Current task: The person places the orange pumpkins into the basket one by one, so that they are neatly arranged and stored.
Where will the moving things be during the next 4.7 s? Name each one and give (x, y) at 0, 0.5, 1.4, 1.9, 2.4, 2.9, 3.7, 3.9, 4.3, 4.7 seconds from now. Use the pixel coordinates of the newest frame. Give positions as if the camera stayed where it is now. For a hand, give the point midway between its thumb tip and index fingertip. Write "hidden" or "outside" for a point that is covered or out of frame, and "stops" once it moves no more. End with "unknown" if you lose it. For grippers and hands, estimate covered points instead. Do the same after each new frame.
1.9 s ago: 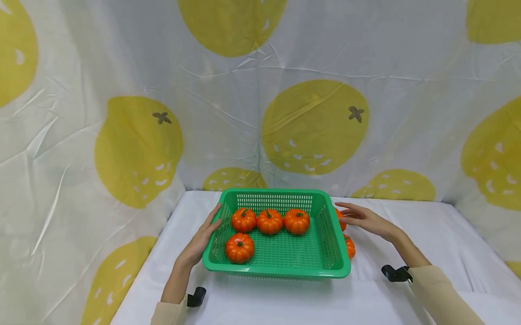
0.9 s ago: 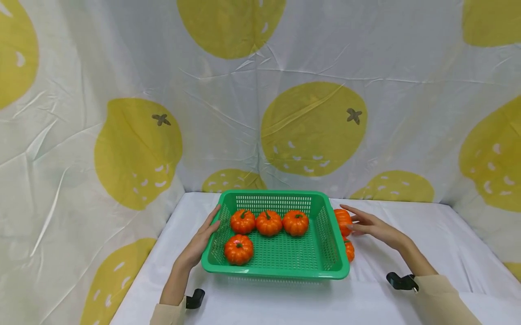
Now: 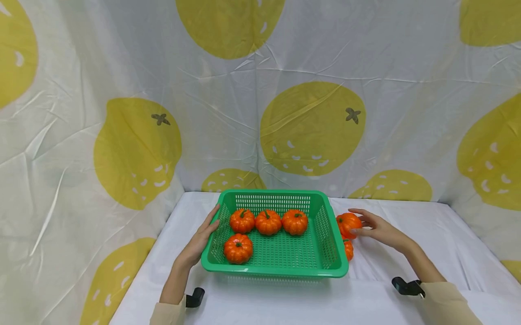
small orange pumpkin: (349, 226) (353, 230) (360, 219) (313, 222) (288, 230) (275, 238) (274, 251) (276, 251) (272, 251) (268, 252)
right hand: (357, 221) (361, 226) (372, 216) (322, 218) (293, 227) (281, 234) (279, 250) (283, 250) (280, 251) (279, 251)

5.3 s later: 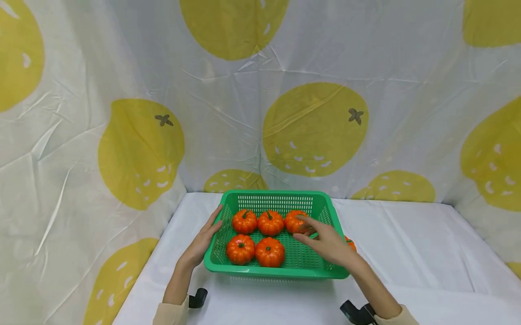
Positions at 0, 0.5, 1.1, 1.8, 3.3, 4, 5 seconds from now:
small orange pumpkin: (351, 245) (351, 245) (351, 245) (353, 249) (382, 260) (349, 230) (302, 240)
right hand: (302, 228) (367, 242) (353, 256) (357, 250) (392, 259) (359, 230) (308, 237)

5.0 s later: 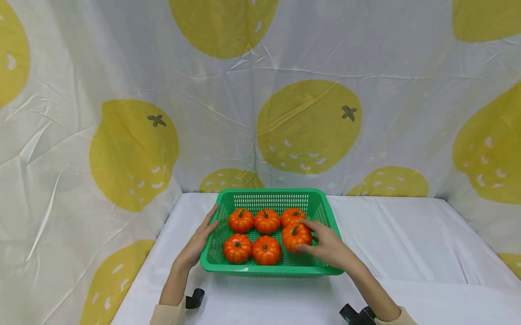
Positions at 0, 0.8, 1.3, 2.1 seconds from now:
small orange pumpkin: (296, 237) (295, 249) stops
right hand: (304, 235) (304, 249) stops

